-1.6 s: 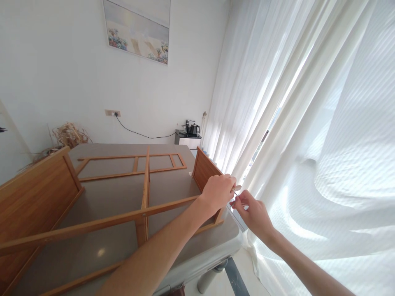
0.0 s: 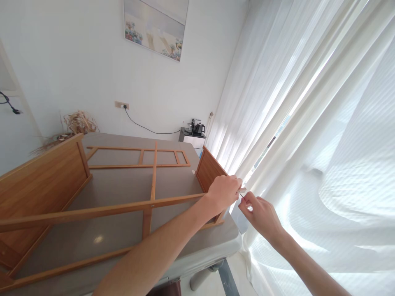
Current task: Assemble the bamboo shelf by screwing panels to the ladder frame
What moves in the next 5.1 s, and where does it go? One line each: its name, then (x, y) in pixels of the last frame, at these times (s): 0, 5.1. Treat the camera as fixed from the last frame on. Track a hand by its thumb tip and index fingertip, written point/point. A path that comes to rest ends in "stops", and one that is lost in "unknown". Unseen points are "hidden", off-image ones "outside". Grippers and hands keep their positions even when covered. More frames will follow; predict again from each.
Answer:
left hand: (237, 192)/(237, 192) (25, 206)/(33, 203)

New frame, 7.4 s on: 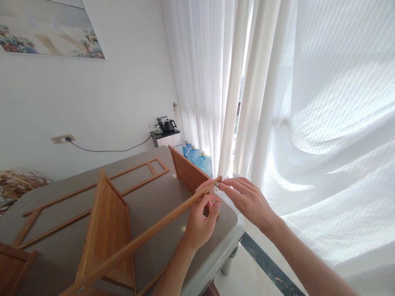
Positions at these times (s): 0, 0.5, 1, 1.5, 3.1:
small metal hex key: (217, 185) (216, 185) (212, 224) (212, 228) (224, 230)
left hand: (218, 203)/(222, 202) (214, 213)/(218, 213) (203, 219)/(202, 215) (205, 222)/(205, 219) (225, 224)/(227, 232)
right hand: (230, 191)/(219, 188) (227, 191)/(219, 189) (218, 231)/(212, 227) (219, 235)/(212, 231) (230, 233)/(225, 234)

